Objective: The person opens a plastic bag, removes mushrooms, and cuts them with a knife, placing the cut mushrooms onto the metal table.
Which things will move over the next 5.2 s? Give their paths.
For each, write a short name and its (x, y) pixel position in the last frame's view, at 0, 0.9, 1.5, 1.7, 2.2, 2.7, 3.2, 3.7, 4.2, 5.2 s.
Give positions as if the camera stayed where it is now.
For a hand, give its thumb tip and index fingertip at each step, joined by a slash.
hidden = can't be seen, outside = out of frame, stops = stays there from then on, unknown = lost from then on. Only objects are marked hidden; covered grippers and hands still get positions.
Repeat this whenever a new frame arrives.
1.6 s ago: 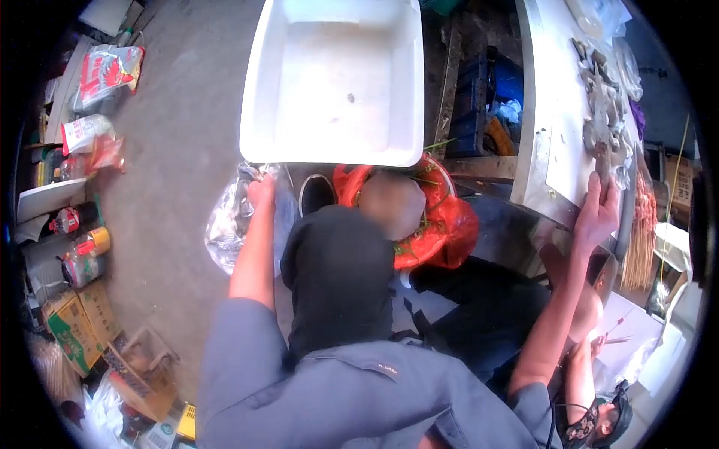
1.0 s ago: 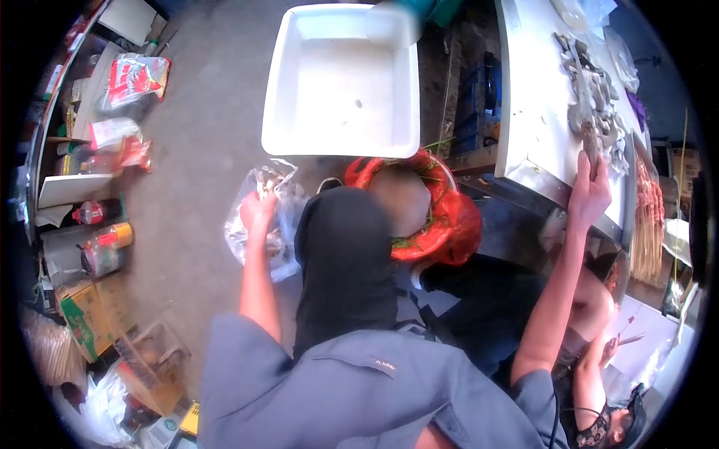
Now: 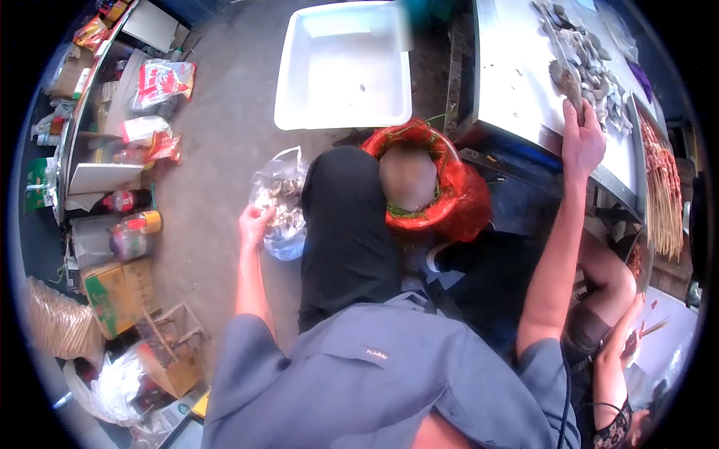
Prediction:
wooden-handled knife: (567, 70) (577, 76) (603, 77) (590, 71) (565, 73) (560, 79) (547, 110) (549, 115) (541, 84) (546, 100)
large oyster mushroom cluster: (270, 202) (370, 36) (538, 41) (533, 39) (531, 28) (537, 29) (543, 42) (537, 47) (539, 53) (545, 60)
left hand: (273, 208)/(264, 214) (297, 33)/(304, 4) (507, 24)/(501, 7) (507, 24)/(501, 11) (515, 35)/(498, 15) (522, 38)/(506, 19) (530, 58)/(518, 38) (518, 63)/(509, 44) (517, 69)/(512, 51) (519, 69)/(512, 54)
right hand: (569, 102)/(580, 98) (573, 107)/(580, 105) (598, 124)/(600, 118) (589, 124)/(592, 116) (569, 124)/(572, 120) (566, 131)/(577, 122) (546, 158)/(560, 144) (547, 164)/(565, 146) (544, 128)/(556, 114) (549, 143)/(556, 140)

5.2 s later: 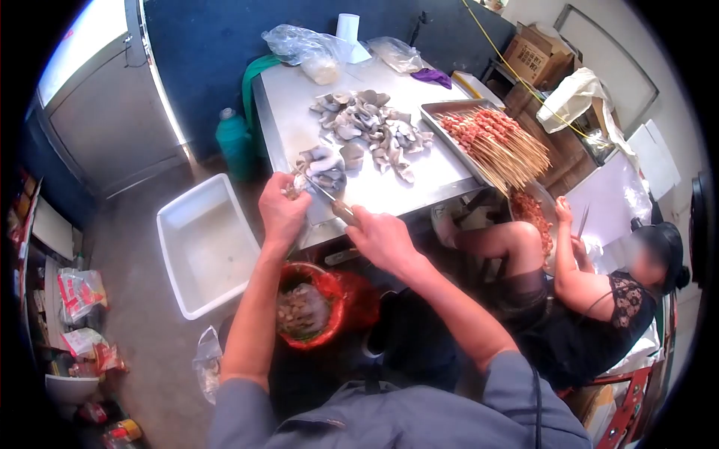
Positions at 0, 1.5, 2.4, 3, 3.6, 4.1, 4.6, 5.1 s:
wooden-handled knife: (333, 200) (330, 196) (352, 145) (354, 156) (350, 156) (349, 150) stops
clear plastic bag of mushrooms: (207, 365) (207, 365) (207, 365) (207, 365) (207, 365) (227, 377) (230, 381) (231, 383)
large oyster mushroom cluster: (319, 168) (284, 184) (284, 247) (282, 289) hidden hidden hidden hidden
left hand: (305, 192)/(296, 184) (288, 192)/(281, 186) (279, 255)/(283, 240) (280, 289)/(281, 283) (203, 326)/(202, 320) (266, 392)/(263, 388) (250, 416)/(251, 416) (250, 421)/(249, 418)
right hand: (351, 227)/(357, 219) (350, 220)/(358, 214) (367, 169)/(375, 165) (363, 180)/(368, 166) (363, 176)/(369, 161) (364, 175)/(371, 159) stops

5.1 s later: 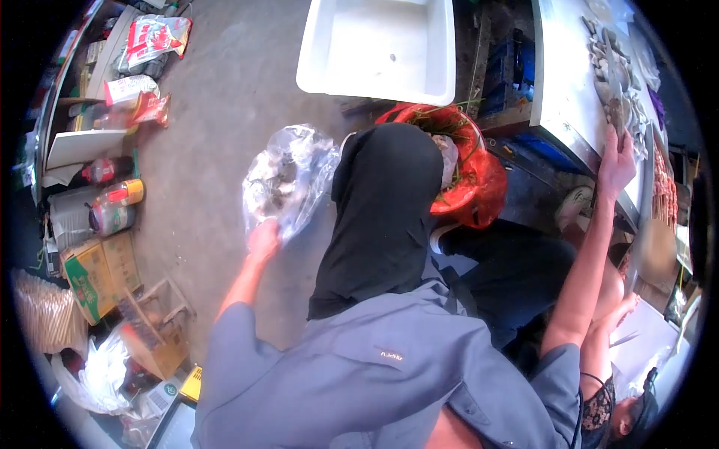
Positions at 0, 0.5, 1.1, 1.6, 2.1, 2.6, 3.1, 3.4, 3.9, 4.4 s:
wooden-handled knife: (615, 95) (613, 96) (613, 97) (611, 94) (622, 111) (636, 126) (620, 124) (609, 130) stops
single oyster mushroom with stem: hidden hidden hidden (237, 200) (431, 13) (610, 101) (602, 99) (602, 97) (601, 97) (598, 91)
left hand: (277, 237)/(277, 232) (264, 218)/(262, 218) (259, 206)/(252, 206) (240, 199)/(238, 195) (395, 14)/(397, 6) (599, 96)/(588, 83) (589, 93)/(573, 83) (588, 96)/(573, 89) stops
right hand: (612, 127)/(621, 125) (612, 128)/(620, 124) (611, 127)/(621, 123) (610, 127)/(618, 122) (616, 135)/(621, 133) (627, 159)/(633, 154) (614, 168)/(620, 163) (608, 171)/(612, 162) (606, 182)/(614, 166) (608, 176)/(612, 170)

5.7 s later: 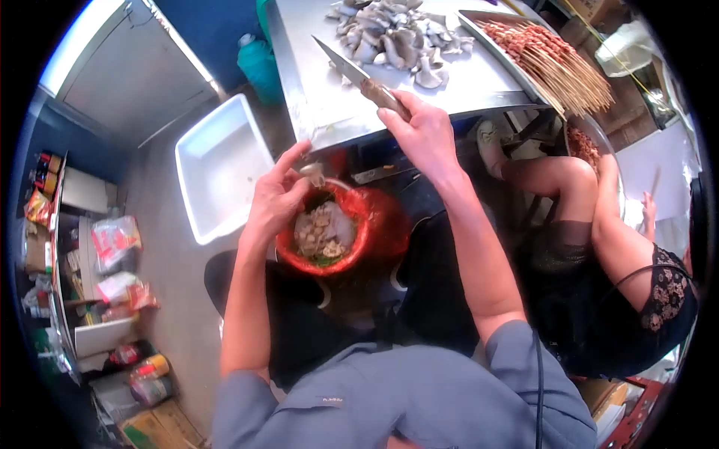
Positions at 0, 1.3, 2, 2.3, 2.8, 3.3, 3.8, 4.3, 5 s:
wooden-handled knife: (362, 80) (329, 90) (335, 87) (334, 89) (334, 93) (332, 95) (329, 95) (328, 96) (328, 106)
clear plastic bag of mushrooms: (225, 305) (225, 305) (234, 314) (235, 313) (234, 311) (234, 311) (243, 310) (233, 322) (233, 322)
small oyster mushroom cluster: hidden hidden hidden hidden (238, 323) (248, 321) (243, 321) (238, 331) (205, 308)
left hand: (306, 178)/(308, 154) (257, 332)/(256, 325) (241, 337)/(241, 337) (240, 327)/(239, 337) (245, 330)/(229, 327) (252, 330)/(236, 326) (253, 329)/(241, 329) (229, 339)/(234, 333) (198, 323)/(203, 312)
right hand: (384, 112)/(389, 98) (353, 120)/(363, 101) (356, 123)/(368, 107) (354, 124)/(366, 107) (353, 128)/(363, 111) (349, 130)/(360, 114) (348, 131)/(357, 114) (347, 132)/(359, 115) (349, 135)/(359, 123)

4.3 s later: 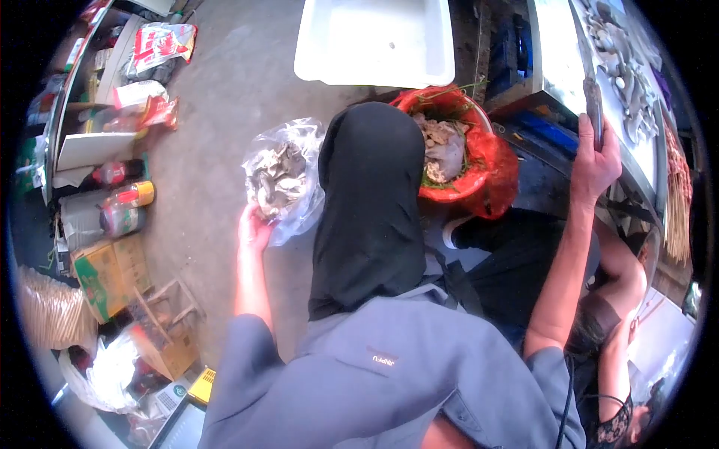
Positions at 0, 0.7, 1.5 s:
wooden-handled knife: (589, 72) (591, 83) (654, 117)
small oyster mushroom cluster: (267, 196) (261, 158) (593, 64)
left hand: (254, 202)/(260, 195) (240, 173)/(254, 162) (576, 27)/(580, 37)
right hand: (583, 114)/(595, 111) (590, 123)/(595, 119) (643, 158)/(639, 150)

